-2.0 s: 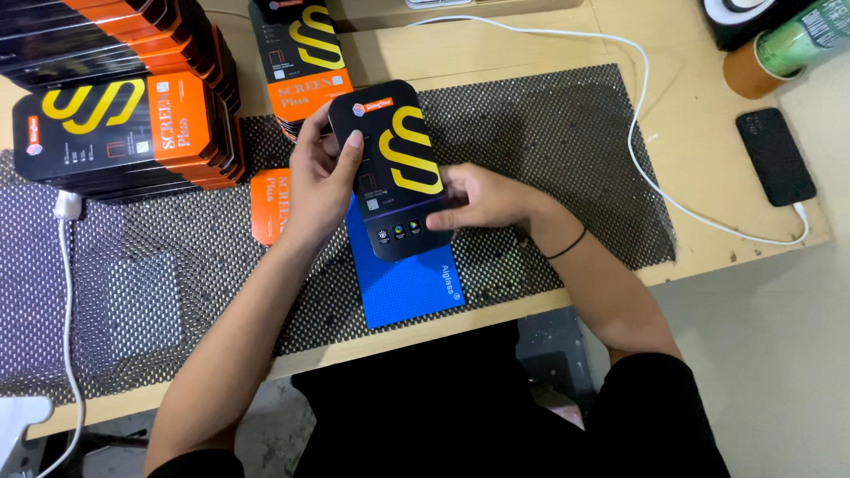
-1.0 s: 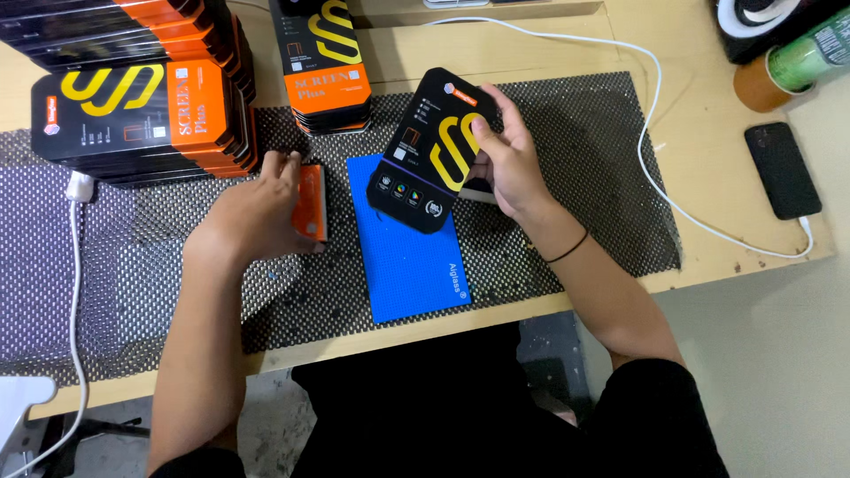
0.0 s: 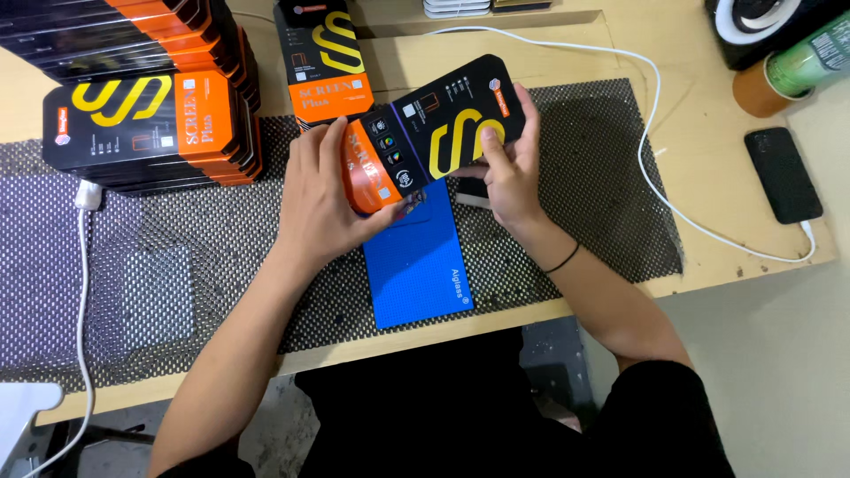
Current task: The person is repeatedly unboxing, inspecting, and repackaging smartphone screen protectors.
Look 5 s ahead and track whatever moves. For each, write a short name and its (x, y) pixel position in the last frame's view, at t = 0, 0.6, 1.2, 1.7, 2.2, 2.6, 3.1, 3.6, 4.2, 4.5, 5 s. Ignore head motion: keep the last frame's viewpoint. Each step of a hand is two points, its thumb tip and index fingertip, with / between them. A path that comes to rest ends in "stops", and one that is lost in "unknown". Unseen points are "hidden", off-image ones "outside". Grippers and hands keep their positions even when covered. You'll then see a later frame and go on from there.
black tin case with yellow logo: (442, 125) (425, 143) (443, 212) (411, 173) (351, 148) (218, 120) (128, 123) (129, 109) stops
orange Screen Plus sleeve: (369, 173) (377, 182) (408, 202) (431, 217) (421, 187) (307, 138) (207, 127) (207, 103) stops
black tin case with yellow logo: (323, 48) (323, 48) (323, 48) (323, 48) (323, 48) (323, 48) (323, 48) (323, 48) (323, 48) (323, 48) (327, 66)
left hand: (407, 201)/(345, 120) (417, 215)/(359, 123) (432, 242)/(425, 208) (404, 207)/(398, 183) (383, 183)/(354, 164) (365, 250)/(315, 256) (361, 250)/(332, 240) (364, 243)/(339, 225) (429, 220)/(406, 216) (379, 169)/(373, 128) (333, 138)/(344, 107)
right hand: (485, 130)/(517, 88) (468, 154)/(493, 102) (475, 199)/(482, 155) (461, 176)/(487, 130) (386, 224)/(417, 126) (272, 195)/(260, 99) (180, 170)/(158, 105) (182, 161)/(168, 88) (406, 243)/(426, 230) (408, 239)/(401, 222) (412, 240)/(401, 227)

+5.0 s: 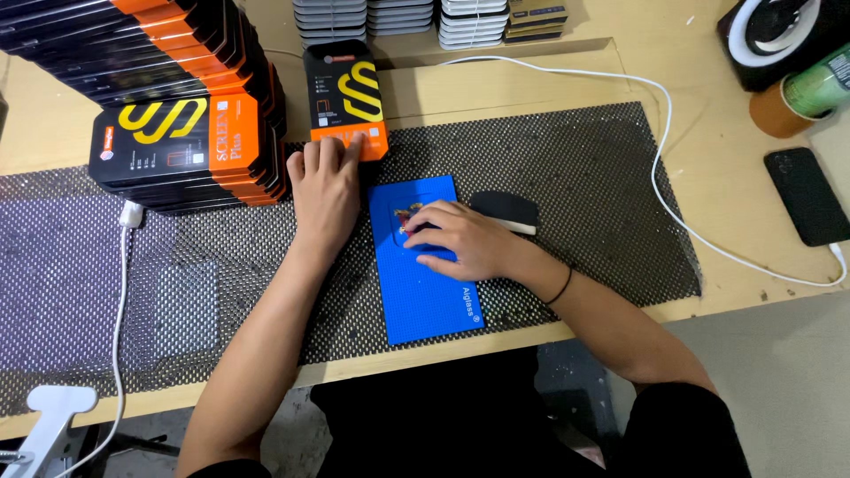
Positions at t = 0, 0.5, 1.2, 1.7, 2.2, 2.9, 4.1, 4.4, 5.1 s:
black tin case with yellow logo: (345, 97) (447, 178) (457, 174) (464, 165) (498, 156) (424, 227) (424, 233) (424, 247) (418, 234)
orange Screen Plus sleeve: (352, 139) (421, 216) (404, 223) (383, 227) (341, 234) (289, 228) stops
black screen protector with printed film: hidden hidden hidden hidden hidden hidden hidden (431, 253) (443, 227)
left hand: (348, 163)/(358, 136) (402, 219)/(424, 215) (432, 247)/(405, 166) (423, 258)/(403, 166) (374, 262)/(357, 192) (464, 300)/(464, 270) (469, 284)/(457, 268) (421, 271)/(416, 267) (368, 179)/(359, 213)
right hand: (419, 259)/(410, 247) (494, 151)/(470, 139) (480, 169)/(511, 129) (496, 159)/(523, 125) (530, 130)/(553, 110) (446, 193)/(444, 177) (457, 215)/(458, 206) (453, 220)/(453, 208) (467, 192)/(469, 177)

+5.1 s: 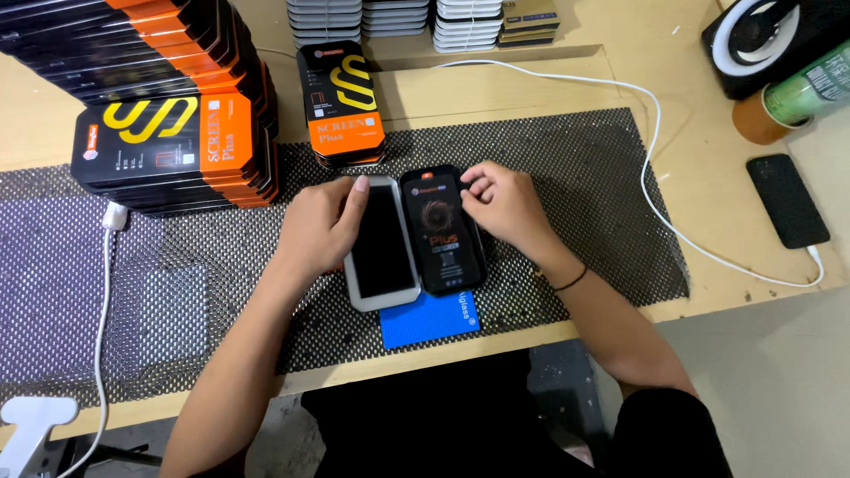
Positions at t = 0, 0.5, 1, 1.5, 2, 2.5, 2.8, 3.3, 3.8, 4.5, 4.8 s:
black tin case with yellow logo: (414, 236) (486, 176) (503, 156) stops
black screen protector with printed film: (442, 230) (512, 170) (517, 146) (518, 152) (531, 150) (504, 177) (465, 197) (421, 236) (406, 251) stops
left hand: (367, 181)/(356, 215) (374, 191)/(366, 220) (382, 197)/(365, 219) (387, 201)/(367, 218) (420, 227)/(415, 219) (460, 253)/(459, 210) (390, 195)/(415, 195) (385, 187)/(396, 187) (393, 215)/(384, 187) (399, 221)/(389, 197) (400, 222)/(390, 200)
right hand: (463, 195)/(465, 180) (534, 136)/(534, 129) (500, 156)/(537, 144) (508, 151)/(545, 131) (531, 133)/(548, 106) (517, 153)/(532, 101) (477, 185)/(493, 131) (429, 225)/(441, 169) (417, 231)/(417, 181) (417, 234)/(414, 198) (417, 235)/(414, 210)

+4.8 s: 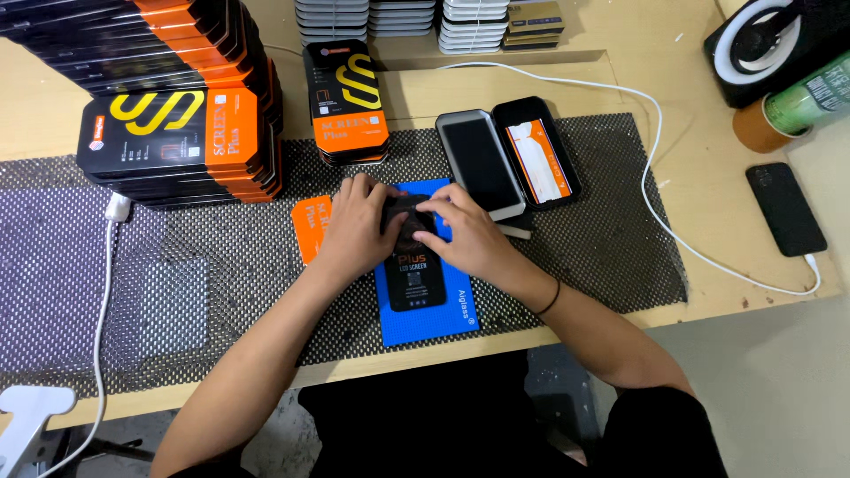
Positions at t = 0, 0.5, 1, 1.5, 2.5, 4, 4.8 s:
left hand: (403, 221)/(393, 199) (402, 220)/(394, 198) (403, 200)/(393, 197) (413, 216)/(401, 217) (429, 243)/(418, 242) (469, 383)/(450, 312) (446, 341)/(448, 313)
right hand: (420, 234)/(417, 208) (409, 261)/(409, 245) (411, 314)/(418, 298) (415, 308)/(418, 298) (431, 242)/(438, 238) (452, 240)/(452, 242) (495, 225)/(499, 231)

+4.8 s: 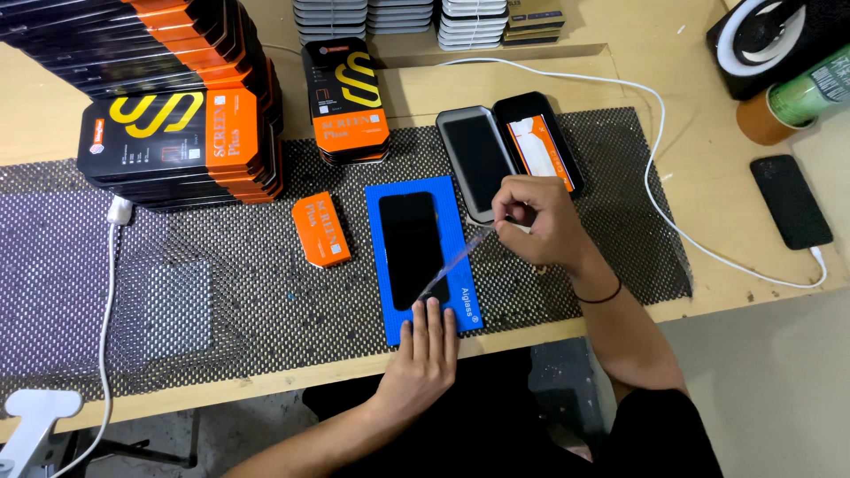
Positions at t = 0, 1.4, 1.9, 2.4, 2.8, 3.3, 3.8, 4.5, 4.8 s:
left hand: (450, 338)/(451, 310) (455, 348)/(449, 313) (431, 344)/(416, 306) (405, 293)/(363, 330) (386, 352)/(350, 324) (448, 346)/(428, 303) (453, 360)/(443, 318) stops
right hand: (498, 221)/(502, 227) (449, 279)/(451, 273) (385, 362)/(358, 323) (341, 377)/(333, 357) (344, 399)/(340, 375) (380, 387)/(353, 347) (474, 272)/(480, 272) (446, 240)/(455, 241) (448, 194)/(451, 195)

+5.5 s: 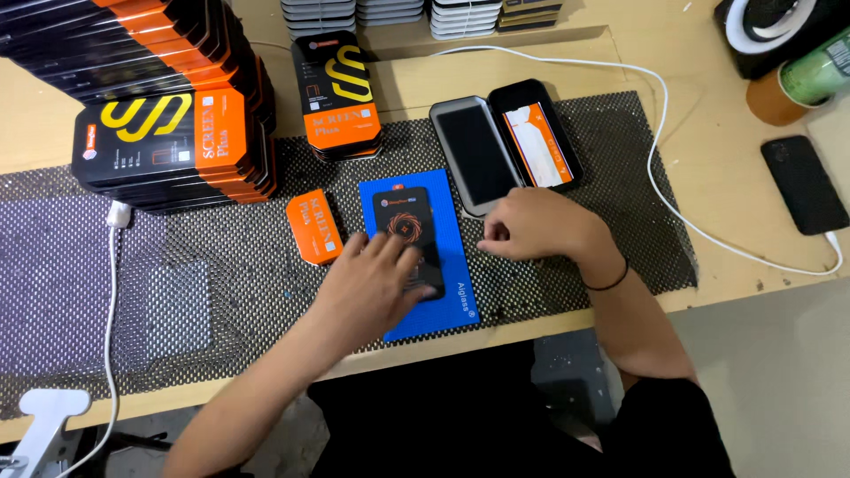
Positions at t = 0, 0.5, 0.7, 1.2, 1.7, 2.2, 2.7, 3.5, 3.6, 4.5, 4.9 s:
black tin case with yellow logo: (506, 143) (510, 122) stops
black squeegee with white edge: hidden (487, 203) (483, 204) (458, 253) (416, 296) (406, 300) (402, 298) (390, 253) (387, 246) (402, 179) (459, 197)
left hand: (428, 293)/(412, 258) (403, 205)/(393, 188) (403, 207)/(394, 190) (402, 201)/(389, 194) (402, 194)/(387, 194) (397, 190)/(384, 188) (397, 189)/(387, 182) (388, 186)/(379, 173) (378, 181)/(372, 172) (361, 178)/(364, 178) (400, 235)/(370, 194)
right hand: (483, 242)/(497, 248) (490, 219)/(487, 183) (486, 223)/(488, 183) (450, 260)/(454, 257) (424, 301)/(430, 298) (422, 310)/(420, 303) (418, 306)/(419, 304) (404, 250)/(407, 254) (402, 242)/(403, 247) (399, 177)/(403, 172) (454, 194)/(451, 177)

